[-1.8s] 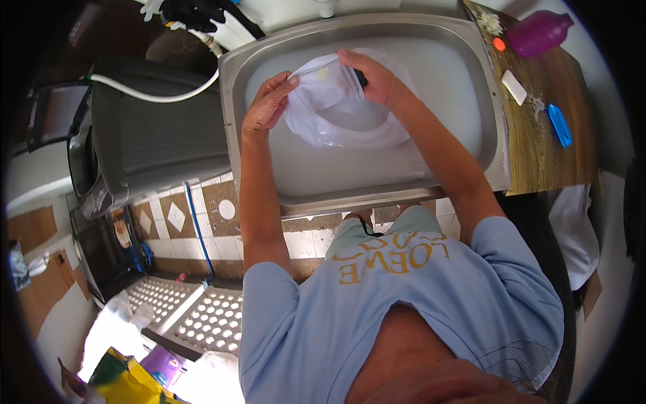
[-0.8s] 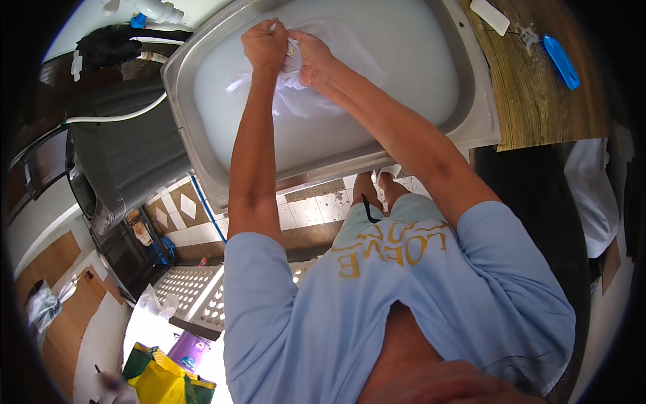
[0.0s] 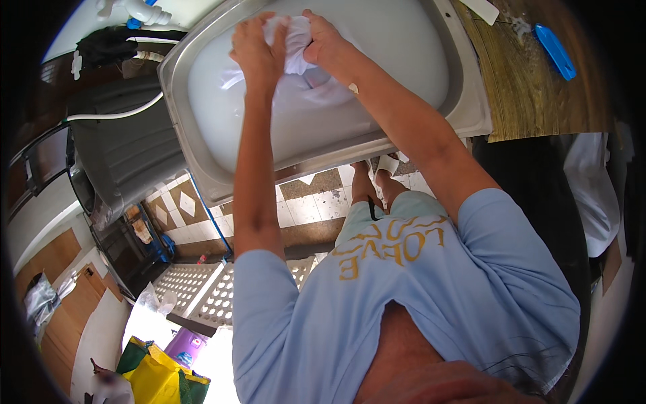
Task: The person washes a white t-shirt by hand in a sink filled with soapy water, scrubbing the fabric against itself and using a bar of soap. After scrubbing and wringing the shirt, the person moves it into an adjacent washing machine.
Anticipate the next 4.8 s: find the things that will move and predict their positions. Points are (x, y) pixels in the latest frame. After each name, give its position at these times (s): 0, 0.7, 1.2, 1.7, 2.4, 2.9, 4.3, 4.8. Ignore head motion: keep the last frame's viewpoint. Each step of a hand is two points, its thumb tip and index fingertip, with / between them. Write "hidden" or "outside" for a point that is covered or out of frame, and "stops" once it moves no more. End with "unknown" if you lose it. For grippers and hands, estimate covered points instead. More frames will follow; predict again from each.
white t-shirt: (295, 59) (303, 72) (301, 57) (292, 48) (288, 47) (291, 49) (290, 53) (294, 49)
left hand: (288, 28)/(276, 24) outside outside (329, 86)/(328, 80) (341, 89)/(340, 84) (210, 187)/(203, 179) (321, 92)/(318, 87) (269, 240)/(267, 241)
right hand: (302, 12)/(286, 23) outside/(291, 7) outside/(302, 5) outside outside outside outside/(295, 3) outside/(300, 4)

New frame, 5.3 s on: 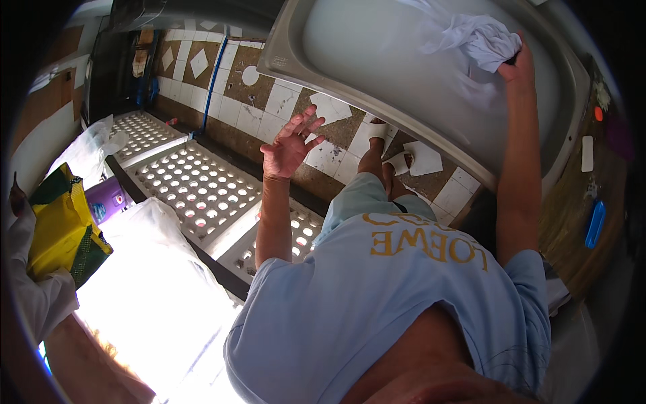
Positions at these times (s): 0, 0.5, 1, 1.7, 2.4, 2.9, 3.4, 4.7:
white t-shirt: (476, 42) (479, 41) (483, 43) (484, 46) (472, 41) (480, 37) (476, 33) (451, 46)
left hand: (257, 149)/(300, 113) (241, 179)/(285, 127) (233, 192)/(280, 139) (228, 169)/(283, 99) (327, 114)/(342, 71) (481, 22)/(490, 9) outside (505, 33)/(500, 31)
right hand: (515, 31)/(497, 23) (511, 29)/(497, 26) (514, 32)/(499, 26) (517, 35)/(502, 31) (514, 26)/(491, 21) (527, 19)/(495, 16) (529, 19)/(507, 17) (505, 23)/(482, 11)

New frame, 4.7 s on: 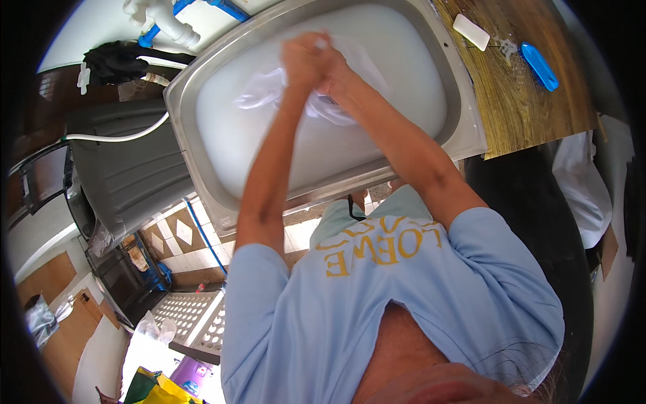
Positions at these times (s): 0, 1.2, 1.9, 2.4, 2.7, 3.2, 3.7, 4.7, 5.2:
white t-shirt: (308, 97) (317, 87) (307, 91) (302, 88) (302, 99) (295, 78) (292, 77) (283, 51) (312, 72)
left hand: (322, 39)/(319, 42) (288, 78)/(281, 67) (302, 32)/(298, 49) (290, 38)/(298, 57) (307, 36)/(303, 46) (245, 47)/(251, 56) (190, 65)/(200, 70) (137, 50)/(149, 51) (254, 56)/(256, 56)
right hand: (314, 33)/(295, 44) (327, 33)/(326, 38) (302, 46)/(291, 51) (316, 36)/(305, 45) (302, 44)/(295, 54) (315, 15)/(312, 28) outside outside outside

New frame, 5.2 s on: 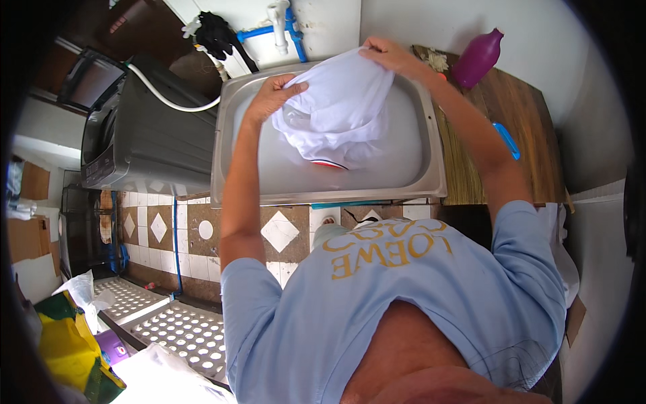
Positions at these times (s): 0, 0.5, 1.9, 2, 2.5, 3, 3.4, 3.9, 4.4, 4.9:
white t-shirt: (335, 111) (340, 150) (340, 134) (335, 128) (330, 145) (345, 107) (347, 95) (341, 97) (349, 130) (333, 121)
left hand: (306, 84)/(306, 85) (333, 129)/(327, 122) (341, 119)/(339, 114) (324, 102)/(326, 96) (352, 87)/(343, 96) (306, 70)/(298, 92) (296, 60)/(292, 73) (286, 76)/(286, 75) (353, 113)/(364, 114) (345, 112)/(339, 98)
right hand: (359, 53)/(365, 55) (356, 119)/(361, 114) (376, 76)/(367, 78) (366, 87)/(357, 91) (344, 93)/(337, 99) (375, 58)/(374, 68) (375, 45)/(377, 55) (366, 38)/(367, 44) (371, 71)/(371, 63) (452, 115)/(448, 99)

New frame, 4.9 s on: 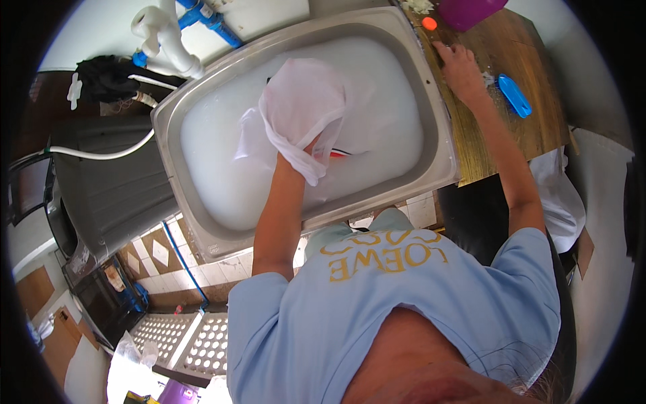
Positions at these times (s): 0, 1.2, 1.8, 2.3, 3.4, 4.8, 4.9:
white t-shirt: (303, 113) (293, 130) (301, 119) (307, 114) (307, 99) (304, 112) (299, 125)
white bar of soap: (457, 67) (272, 83) (360, 62) (458, 72) stops
left hand: (315, 98)/(301, 79) (301, 97)/(286, 79) (272, 84)/(292, 76) (270, 83)/(284, 67) (255, 73)/(273, 62) (299, 64)/(308, 53) (336, 67)/(337, 57)
right hand: (447, 64)/(439, 44) (267, 92)/(262, 82) (329, 67)/(310, 52) (418, 47)/(415, 35) (338, 39)/(321, 45) (315, 49)/(300, 56) (311, 51)/(295, 57)

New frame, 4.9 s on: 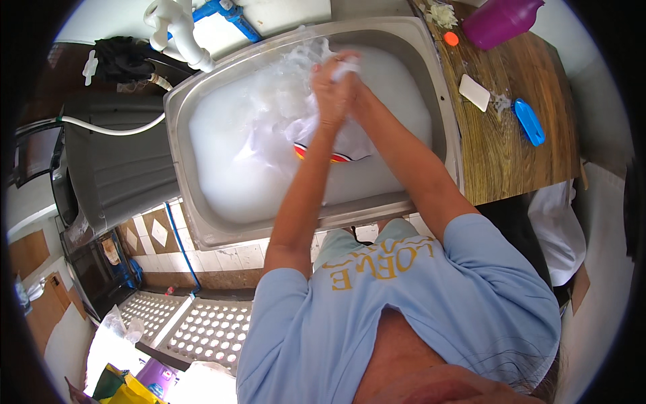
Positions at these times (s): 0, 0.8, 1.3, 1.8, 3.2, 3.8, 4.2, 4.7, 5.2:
white t-shirt: (308, 126) (316, 94) (298, 92) (299, 83) (317, 125) (285, 130) (319, 139) (311, 154) (308, 132)
left hand: (352, 73)/(354, 63) (262, 89)/(268, 93) (202, 77)/(193, 86) (192, 78)/(199, 54) (279, 189)/(274, 182) (184, 157)/(180, 152) (265, 204)/(257, 200) (211, 185)/(212, 177) (233, 152)/(238, 143)
right hand: (329, 53)/(313, 58) (352, 28)/(355, 34) (346, 15)/(345, 5) outside (411, 123)/(407, 101) (406, 94)/(398, 66) (407, 143)/(397, 109) (447, 96)/(425, 71) (412, 75)/(400, 77)

